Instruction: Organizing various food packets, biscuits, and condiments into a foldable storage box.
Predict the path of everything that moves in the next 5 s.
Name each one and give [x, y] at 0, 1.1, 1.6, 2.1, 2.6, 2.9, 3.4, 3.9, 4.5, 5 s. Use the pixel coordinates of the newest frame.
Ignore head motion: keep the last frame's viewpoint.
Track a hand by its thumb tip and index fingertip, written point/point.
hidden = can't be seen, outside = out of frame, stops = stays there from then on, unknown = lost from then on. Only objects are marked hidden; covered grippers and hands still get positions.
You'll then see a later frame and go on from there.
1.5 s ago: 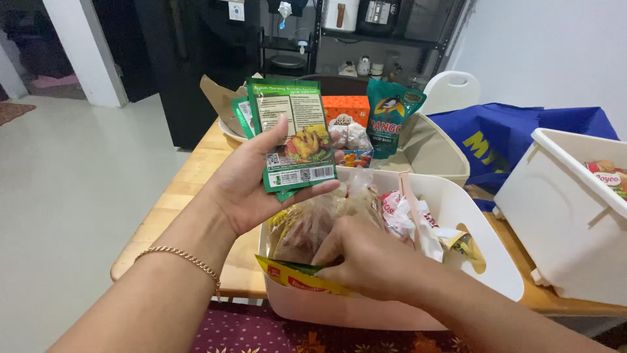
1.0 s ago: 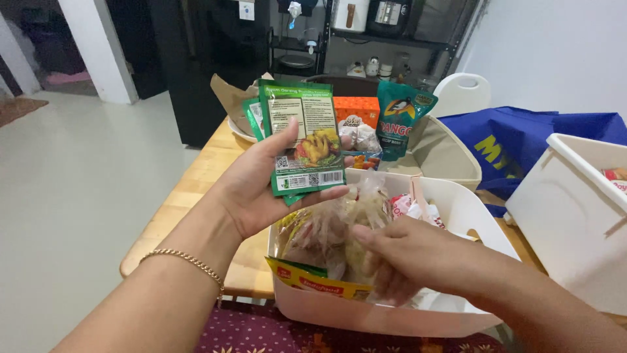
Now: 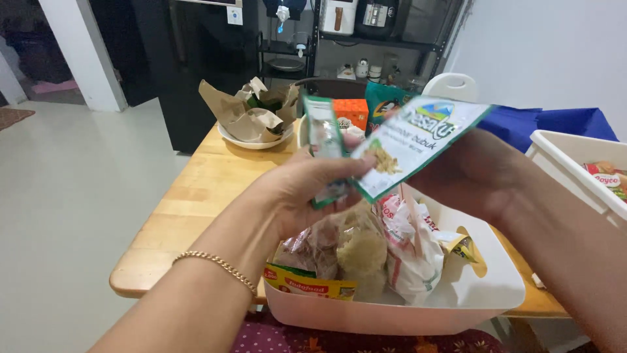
green Desaku coriander powder sachet: [416, 142] [428, 91] [407, 133] [596, 113] outside outside [587, 168] hidden hidden hidden
green Desaku garlic powder sachet: [325, 149] [282, 134] [324, 133] [387, 139] [515, 153] [515, 156] [487, 155] [464, 129] [337, 117] [360, 135]
left hand: [368, 161]/[360, 144] [319, 120]/[316, 116] [366, 163]/[360, 151] [428, 137]/[423, 134] [561, 161]/[554, 153] [561, 164]/[548, 156] [531, 159]/[520, 152] [490, 100]/[505, 124] [335, 84]/[375, 84] [341, 125]/[348, 127]
right hand: [419, 110]/[396, 113] [457, 100]/[446, 111] [428, 112]/[426, 112] outside outside outside [592, 179]/[595, 190] [612, 131]/[606, 146] [374, 137]/[364, 123] [389, 113]/[379, 115]

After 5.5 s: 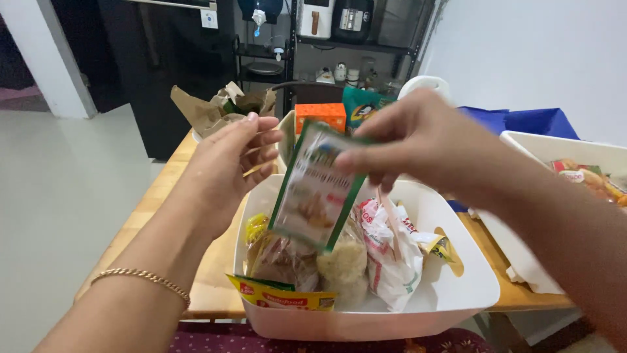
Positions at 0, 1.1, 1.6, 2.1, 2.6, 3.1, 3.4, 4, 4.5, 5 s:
green Desaku garlic powder sachet: [317, 186] [254, 278] [265, 287] stops
orange biscuit packet: [315, 166] [315, 166] [312, 166] [310, 166] [312, 166] [309, 172] [318, 153] [310, 147] [325, 197] [329, 206]
orange biscuit packet: hidden hidden hidden hidden hidden hidden [335, 164] [377, 180] [408, 198] [396, 164]
left hand: [251, 119]/[273, 127] [230, 151]/[251, 150] [284, 176]/[291, 185] [285, 185]/[290, 199] [283, 185]/[290, 200] [285, 186]/[291, 202] [281, 185]/[287, 199] [326, 143]/[334, 148] [335, 184]/[331, 182] [332, 190]/[333, 196]
right hand: [345, 161]/[340, 161] [281, 285]/[281, 275] [283, 194]/[290, 209] [322, 181]/[320, 160] [322, 179]/[324, 162] [325, 185]/[318, 172] [340, 165]/[337, 152] [349, 164]/[341, 150] [385, 152]/[380, 152] [405, 124]/[402, 124]

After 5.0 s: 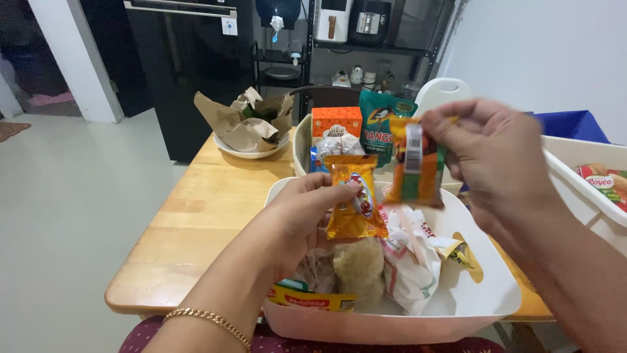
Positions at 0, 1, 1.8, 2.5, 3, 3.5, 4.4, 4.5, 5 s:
orange biscuit packet: [355, 197] [590, 186] outside hidden hidden outside hidden hidden hidden
orange biscuit packet: [417, 162] [539, 149] [570, 165] [599, 152] outside outside stops
left hand: [356, 184]/[356, 191] [549, 144]/[537, 161] [563, 179]/[525, 170] [567, 175]/[545, 177] [507, 176]/[499, 181] [435, 155]/[415, 146] [314, 171]/[319, 193] stops
right hand: [429, 121]/[426, 122] [607, 210]/[614, 192] outside [602, 178]/[594, 169] outside unknown

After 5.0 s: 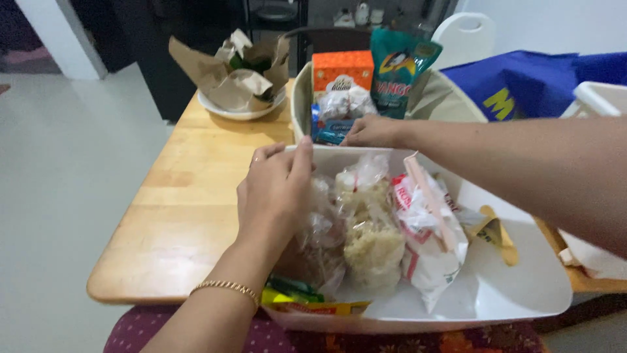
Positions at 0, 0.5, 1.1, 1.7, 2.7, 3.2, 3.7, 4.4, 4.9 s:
small pink and teal sachet: [331, 136] [362, 123] [427, 135] [511, 182] [478, 205] stops
orange biscuit packet: hidden hidden hidden hidden hidden [371, 145] [435, 131] [505, 109] outside
left hand: [307, 144]/[311, 171] [336, 138]/[309, 122] [411, 133]/[399, 131] [346, 142]/[326, 130] [314, 169]/[306, 176] [317, 170]/[308, 175] [416, 114]/[395, 113] [449, 87]/[454, 96] [608, 174]/[593, 158]
right hand: [348, 149]/[347, 155] [408, 128]/[397, 130] [464, 145]/[441, 137] [522, 192]/[538, 198] [366, 157]/[366, 153] [383, 159]/[376, 159] [448, 125]/[426, 121] [554, 116]/[535, 109] outside

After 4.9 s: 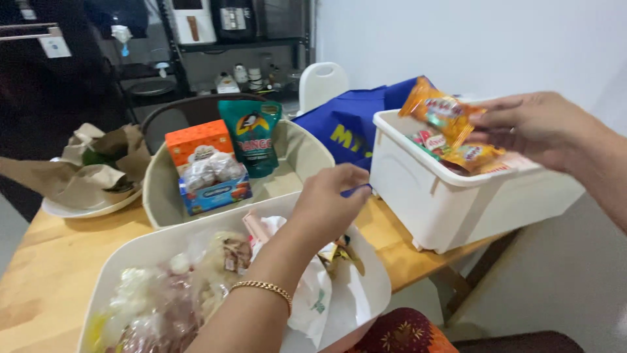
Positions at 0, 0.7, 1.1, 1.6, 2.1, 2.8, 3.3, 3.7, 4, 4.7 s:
orange biscuit packet: [441, 111] [483, 132] [470, 130] [468, 129] [476, 123] hidden hidden hidden hidden hidden
clear plastic bundle with rubber band: [212, 171] [212, 171] [212, 171] [212, 171] [212, 171] [212, 171] [210, 171] [214, 162] [188, 150] [220, 204]
left hand: [368, 189]/[364, 177] [377, 231]/[373, 218] [373, 234]/[369, 219] [367, 230]/[363, 215] [358, 205]/[359, 192] [184, 231]/[184, 230] [194, 234]/[201, 227] [188, 236]/[202, 225] [170, 209]/[189, 217] [175, 215]/[198, 208]
right hand: [480, 115]/[472, 117] [505, 134]/[513, 136] [466, 151]/[459, 133] [467, 161]/[458, 150] [476, 158]/[462, 122] [268, 164]/[256, 138] [227, 188]/[207, 146] [221, 173]/[219, 155] [189, 184]/[193, 153] [234, 202]/[227, 192]

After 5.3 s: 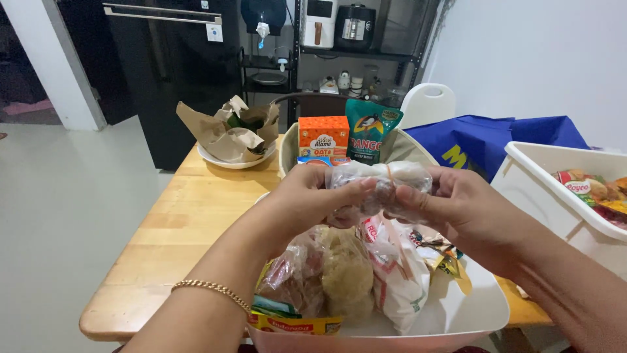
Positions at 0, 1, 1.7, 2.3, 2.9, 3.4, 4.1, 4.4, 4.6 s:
clear plastic bundle with rubber band: [379, 189] [432, 303] [435, 298] stops
small clear snack packet with green-white label: hidden hidden hidden hidden [351, 128] [390, 133] [373, 165] [387, 163] [382, 168]
left hand: [370, 186]/[367, 201] [318, 197]/[303, 183] [314, 208]/[302, 203] [314, 208]/[304, 211] [316, 205]/[294, 203] [357, 123]/[361, 146] [351, 151]/[363, 158] [375, 153]/[358, 161] [383, 161]/[375, 174]
right hand: [400, 190]/[379, 186] [450, 306]/[432, 276] [320, 186]/[320, 193] [319, 207]/[311, 207] [357, 107]/[339, 127] [409, 123]/[387, 129] [398, 162]/[394, 164] [413, 163]/[404, 159] [418, 162]/[404, 170]

